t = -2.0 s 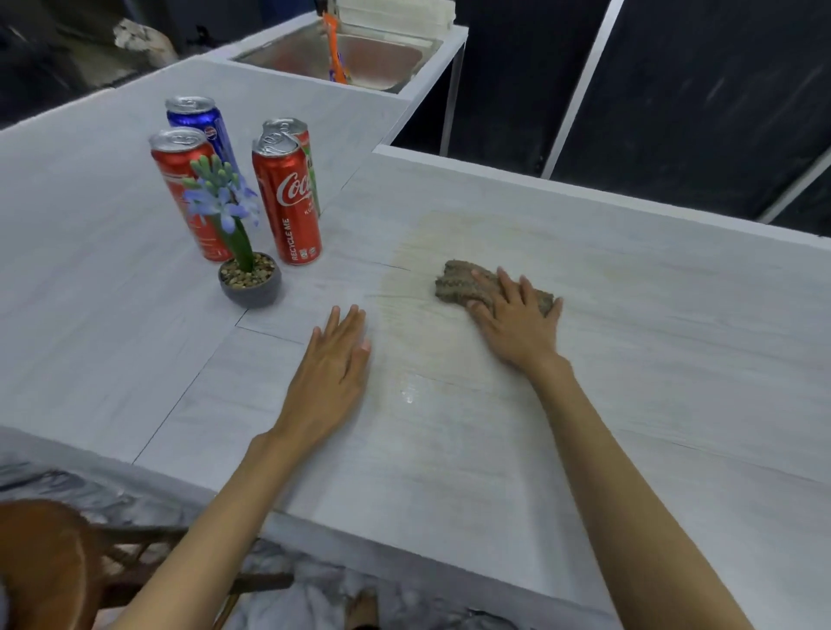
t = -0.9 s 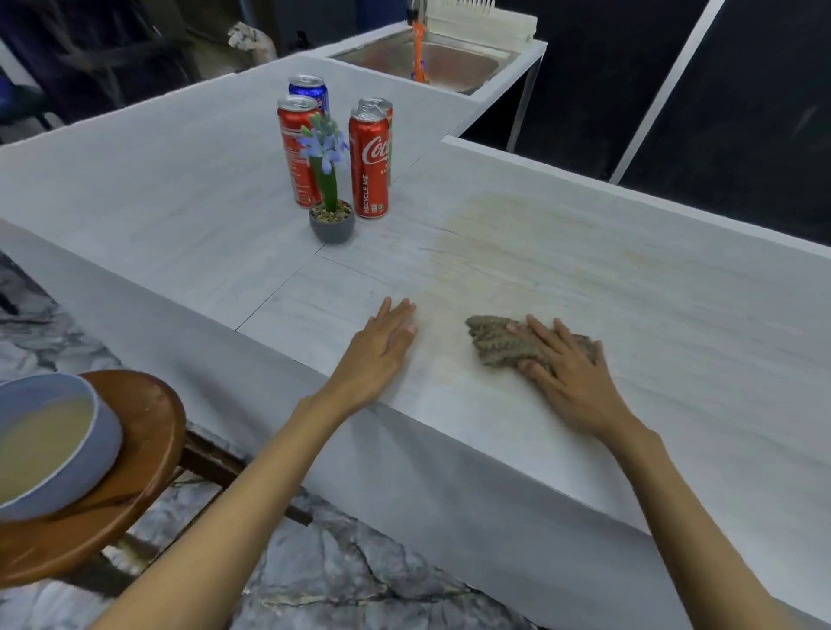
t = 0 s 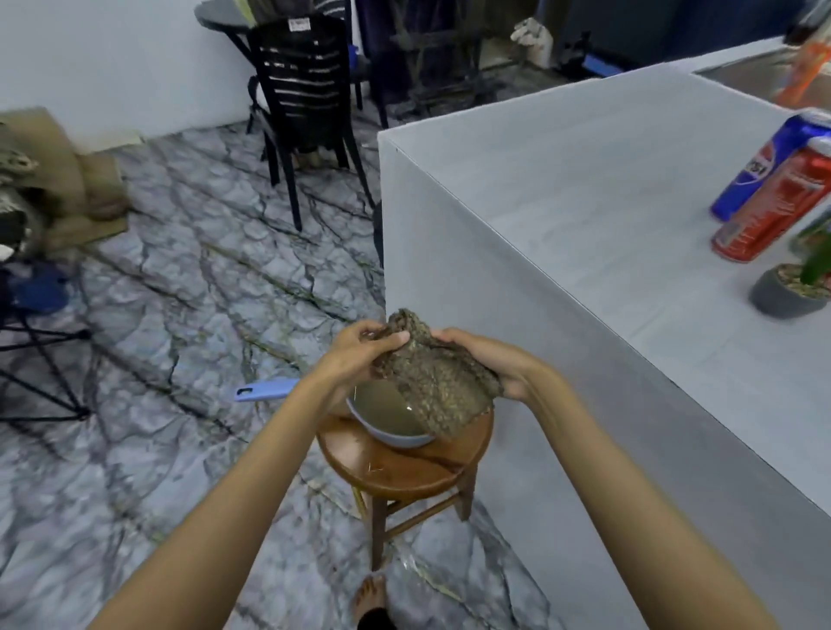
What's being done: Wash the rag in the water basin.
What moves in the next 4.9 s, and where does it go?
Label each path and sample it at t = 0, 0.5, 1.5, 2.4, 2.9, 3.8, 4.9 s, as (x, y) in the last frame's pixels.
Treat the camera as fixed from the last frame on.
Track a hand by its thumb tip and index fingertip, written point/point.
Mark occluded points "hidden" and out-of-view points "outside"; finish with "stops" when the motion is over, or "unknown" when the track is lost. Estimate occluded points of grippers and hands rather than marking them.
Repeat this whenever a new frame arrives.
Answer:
brown knitted rag: (435, 377) (406, 379) (408, 393) (408, 386) (407, 381) (407, 374) (419, 376)
left hand: (410, 336)/(397, 335) (399, 383)/(381, 370) (384, 355)/(385, 378) (413, 364)/(404, 369) (390, 350)/(394, 370) (395, 385)/(403, 375) (413, 346)/(418, 360)
right hand: (426, 337)/(417, 353) (413, 390)/(418, 377) (418, 371)/(428, 363) (419, 385)/(430, 358) (422, 365)/(429, 352) (415, 390)/(430, 349) (407, 387)/(421, 359)

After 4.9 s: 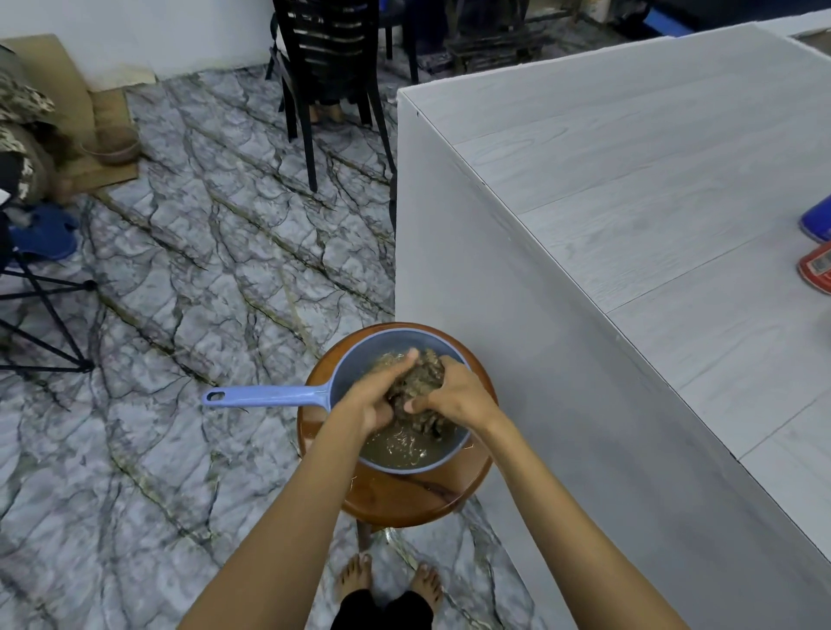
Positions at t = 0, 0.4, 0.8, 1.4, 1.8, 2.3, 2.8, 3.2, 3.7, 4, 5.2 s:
brown knitted rag: (418, 390) (406, 403) (402, 416) (407, 393) (407, 401) (410, 382) (405, 365) (399, 382) (401, 385) (393, 398) (402, 374)
left hand: (414, 354)/(419, 367) (382, 367)/(383, 379) (386, 385)/(380, 384) (391, 386)/(401, 378) (388, 391)/(383, 400) (413, 390)/(413, 358) (421, 369)/(445, 335) (419, 315)/(424, 323) (439, 311)/(447, 329) (416, 307)/(405, 353) (396, 287)/(412, 318)
right hand: (401, 406)/(422, 370) (414, 366)/(418, 383) (411, 381)/(413, 400) (405, 391)/(434, 362) (401, 393)/(450, 355) (400, 352)/(407, 359) (424, 413)/(378, 379) (414, 392)/(377, 389) (370, 423)/(367, 404) (367, 425)/(366, 412) (361, 400)/(373, 396)

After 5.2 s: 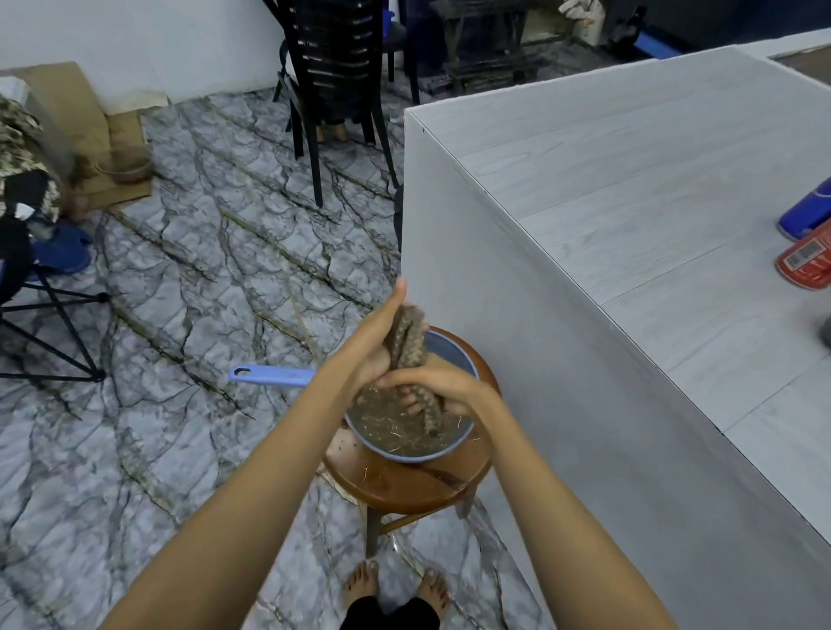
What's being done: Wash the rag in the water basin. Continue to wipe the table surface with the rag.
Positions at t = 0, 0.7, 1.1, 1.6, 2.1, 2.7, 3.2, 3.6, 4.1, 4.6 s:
brown knitted rag: (413, 364) (412, 341) (407, 335) (383, 337) (400, 346) (456, 332) outside outside outside outside
left hand: (407, 284)/(422, 312) (427, 315)/(454, 302) (437, 315)/(438, 313) (395, 319)/(394, 341) (426, 313)/(417, 334) (463, 297)/(468, 300) outside outside outside outside
right hand: (375, 388)/(386, 384) (406, 395)/(368, 396) (373, 393)/(395, 388) (403, 389)/(396, 391) (388, 389)/(395, 392) (468, 329)/(476, 321) outside outside outside outside

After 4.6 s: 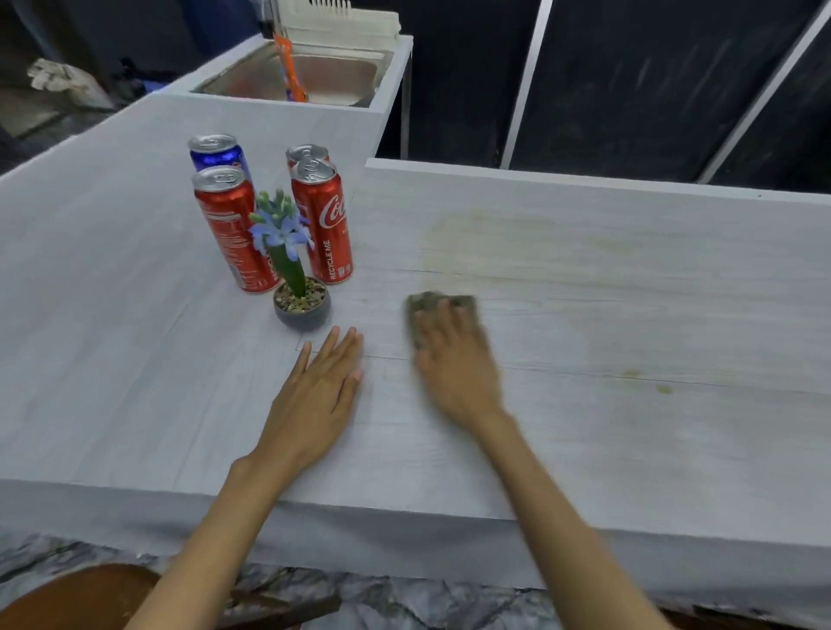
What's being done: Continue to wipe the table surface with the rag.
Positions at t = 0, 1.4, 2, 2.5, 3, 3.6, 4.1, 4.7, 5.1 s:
brown knitted rag: (444, 327) (515, 379) (660, 356) (688, 309) (526, 296) (489, 284) (459, 290) (426, 234) (403, 217)
left hand: (360, 369)/(360, 324) (316, 396)/(331, 347) (480, 354)/(478, 310) (450, 312)/(441, 276) (402, 309)/(391, 272) (402, 285)/(394, 254) (399, 266)/(400, 233) (407, 236)/(396, 210) (401, 241)/(390, 211)
right hand: (427, 341)/(425, 307) (496, 378)/(505, 340) (633, 348)/(650, 320) (671, 303)/(677, 279) (541, 318)/(511, 284) (508, 306)/(478, 274) (477, 314)/(446, 281) (424, 249)/(410, 227) (399, 225)/(389, 205)

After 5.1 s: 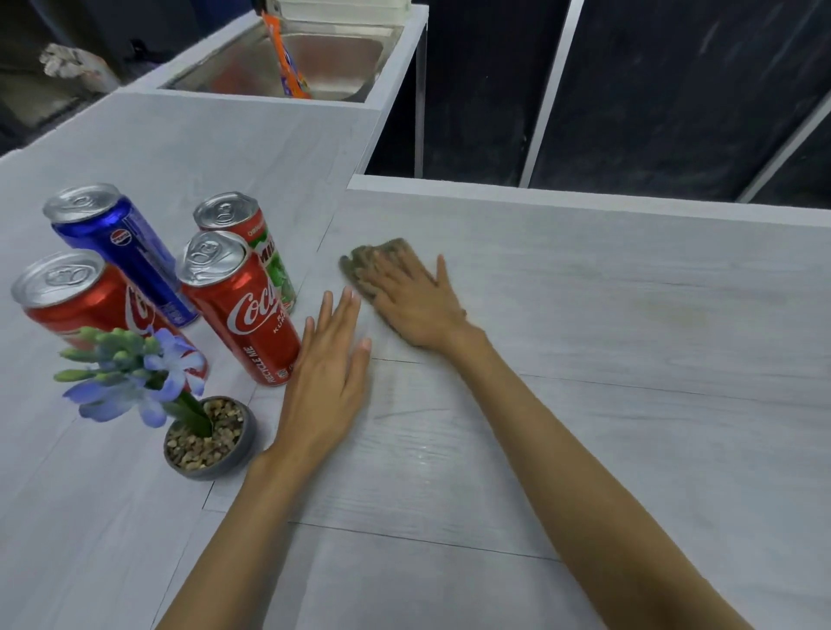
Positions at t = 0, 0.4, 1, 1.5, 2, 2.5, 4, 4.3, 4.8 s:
brown knitted rag: (384, 274) (582, 350) outside outside (676, 331) (669, 306) (667, 245) (532, 319) (448, 343)
left hand: (366, 336)/(356, 284) (386, 376)/(379, 323) (575, 386)/(572, 332) (616, 346)/(601, 301) (595, 310)/(587, 270) (604, 304)/(596, 266) (490, 278)/(481, 242) (468, 283)/(461, 243) (389, 380)/(384, 318)
right hand: (378, 288)/(368, 256) (576, 361)/(566, 315) outside outside/(820, 372) (669, 351)/(645, 308) (665, 319)/(650, 281) (655, 237)/(655, 215) (545, 357)/(512, 307) (440, 378)/(422, 322)

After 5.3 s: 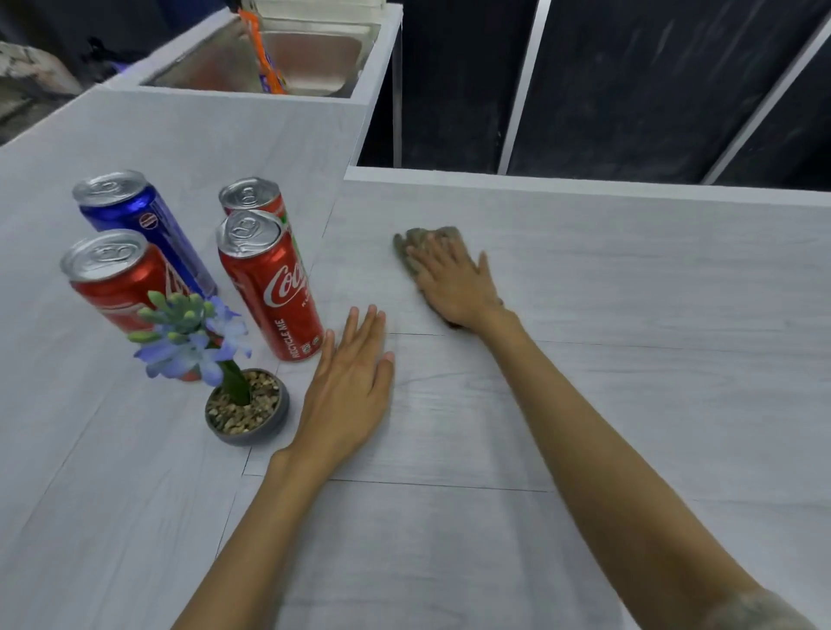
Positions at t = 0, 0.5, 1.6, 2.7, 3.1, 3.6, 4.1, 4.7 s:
brown knitted rag: (434, 260) (524, 318) (403, 525) outside (563, 617) (750, 505) outside (713, 424)
left hand: (388, 352)/(380, 300) (356, 473)/(342, 391) (154, 626)/(177, 509) outside/(269, 536) (489, 572)/(491, 488) (730, 546)/(721, 467) (719, 506)/(703, 439) (632, 486)/(606, 417)
right hand: (419, 268)/(411, 239) (505, 323)/(503, 289) (412, 582)/(386, 480) outside/(442, 620) outside/(538, 557) (733, 544)/(711, 457) (830, 478)/(816, 418) (697, 449)/(685, 392)

